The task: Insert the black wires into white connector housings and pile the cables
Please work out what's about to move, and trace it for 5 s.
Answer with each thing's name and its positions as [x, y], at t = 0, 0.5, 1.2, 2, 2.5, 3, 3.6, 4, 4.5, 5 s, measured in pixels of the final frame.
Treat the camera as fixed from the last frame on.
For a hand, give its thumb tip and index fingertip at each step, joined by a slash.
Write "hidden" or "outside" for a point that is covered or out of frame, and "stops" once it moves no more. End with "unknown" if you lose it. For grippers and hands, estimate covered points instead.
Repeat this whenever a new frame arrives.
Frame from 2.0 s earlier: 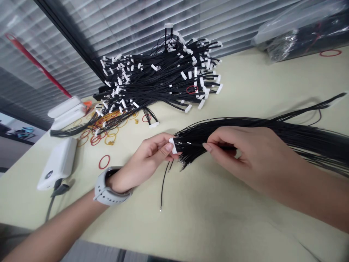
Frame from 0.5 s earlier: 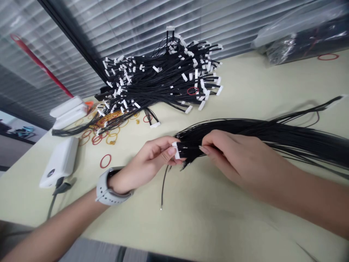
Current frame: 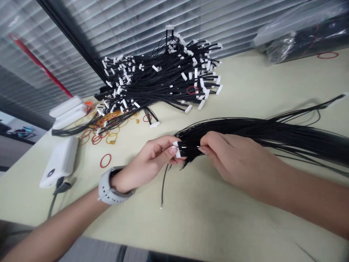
left hand: [182, 148]/[188, 152] [181, 147]/[186, 152] [181, 149]/[186, 153] [187, 160]/[193, 154] [180, 149]/[185, 149] [179, 150]/[186, 150] [180, 152]/[188, 150] [182, 157]/[191, 152] [186, 161]/[192, 156] [183, 153]/[190, 149]
right hand: [204, 148]/[208, 153] [205, 148]/[211, 156] [207, 149]/[211, 154] [199, 152]/[202, 158] [209, 152]/[205, 155] [209, 149]/[208, 154] [207, 151]/[206, 157] [203, 154]/[203, 159] [201, 156]/[200, 163] [207, 143]/[201, 147]

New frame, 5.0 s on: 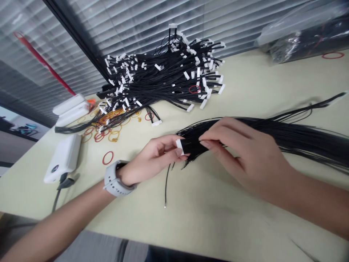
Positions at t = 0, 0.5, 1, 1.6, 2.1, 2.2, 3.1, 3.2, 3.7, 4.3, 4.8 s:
black cable with white connectors: [263, 123] [266, 121] [267, 121] [266, 121] [268, 121] [267, 121] [270, 124] stops
left hand: [184, 151]/[191, 148] [182, 144]/[187, 138] [182, 146]/[187, 140] [182, 147]/[190, 139] [182, 148]/[189, 142] [182, 148]/[189, 143] [186, 153]/[194, 148] [186, 153]/[193, 149] [186, 154]/[194, 153] [185, 156]/[193, 152] [187, 156]/[194, 154]
right hand: [209, 141]/[203, 145] [217, 157]/[202, 157] [217, 153]/[206, 158] [205, 148]/[201, 153] [206, 145]/[203, 150] [206, 143]/[201, 146] [208, 146]/[206, 152] [208, 147]/[206, 152] [209, 145]/[208, 151] [205, 146]/[205, 152] [203, 147]/[199, 153]

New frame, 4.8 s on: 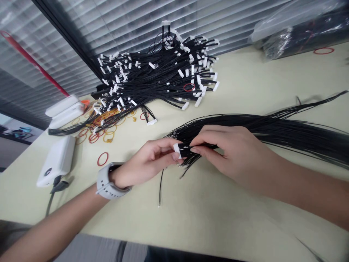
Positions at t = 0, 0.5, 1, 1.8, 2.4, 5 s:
bundle of loose black wires: [279, 131] [279, 131] [279, 131] [279, 131] [279, 131] [307, 134]
left hand: [182, 155]/[188, 153] [182, 157]/[189, 154] [182, 157]/[188, 156] [182, 158]/[190, 156] [183, 156]/[188, 155] [221, 131]/[233, 113]
right hand: [197, 145]/[193, 151] [199, 146]/[188, 144] [201, 148]/[186, 149] [193, 151]/[190, 152] [193, 146]/[188, 151] unknown

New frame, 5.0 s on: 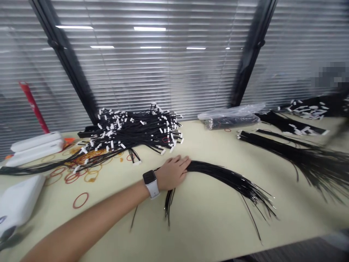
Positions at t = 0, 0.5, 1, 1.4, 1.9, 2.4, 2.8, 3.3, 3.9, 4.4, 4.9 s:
bundle of loose black wires: [221, 173] [218, 176] [207, 172] [207, 172] [207, 172] [207, 172] [207, 172] [207, 172] [207, 172] [209, 170] [211, 171]
black cable with white connectors: [131, 152] [131, 152] [133, 150] [134, 148] [139, 140] [177, 124] [180, 133] [170, 142] [184, 159] [185, 159] [180, 161]
left hand: [186, 171]/[192, 160] [191, 171]/[184, 163] unknown

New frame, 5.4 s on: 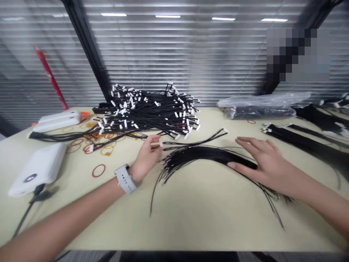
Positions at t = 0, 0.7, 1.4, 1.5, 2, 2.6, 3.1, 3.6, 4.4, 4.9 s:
black cable with white connectors: [195, 144] [197, 145] [203, 144] [203, 144] [201, 145] [201, 144] [202, 146] [206, 147] stops
left hand: [163, 147]/[162, 138] [168, 154]/[170, 147] [176, 165]/[174, 163] [175, 163]/[175, 160] [174, 159]/[174, 157] [174, 156]/[173, 153] stops
right hand: [233, 165]/[236, 142] [182, 176]/[174, 174] [197, 164]/[189, 169] [193, 159]/[186, 162] [188, 160]/[185, 160] [190, 156]/[187, 158] [192, 156]/[192, 160] [194, 155]/[194, 159] stops

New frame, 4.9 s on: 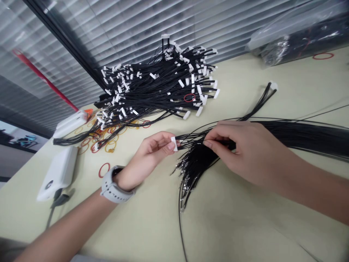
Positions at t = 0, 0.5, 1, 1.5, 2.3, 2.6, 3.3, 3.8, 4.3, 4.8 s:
single black wire: [275, 122] [276, 123] [271, 128] [269, 127] [263, 128] [261, 128] [251, 131] [249, 131] stops
left hand: [178, 144]/[180, 142] [179, 145]/[181, 142] [179, 147]/[181, 144] [180, 148]/[181, 145] [180, 148]/[181, 145] [180, 147]/[182, 145] [181, 149]/[182, 146] [182, 150]/[184, 147] [183, 152]/[184, 149] [183, 152]/[186, 151]
right hand: [212, 141]/[210, 149] [212, 141]/[211, 149] [210, 147]/[208, 155] [209, 146]/[206, 154] [211, 147]/[208, 156] [211, 147]/[208, 154] [211, 148]/[206, 157] [208, 149]/[205, 157] stops

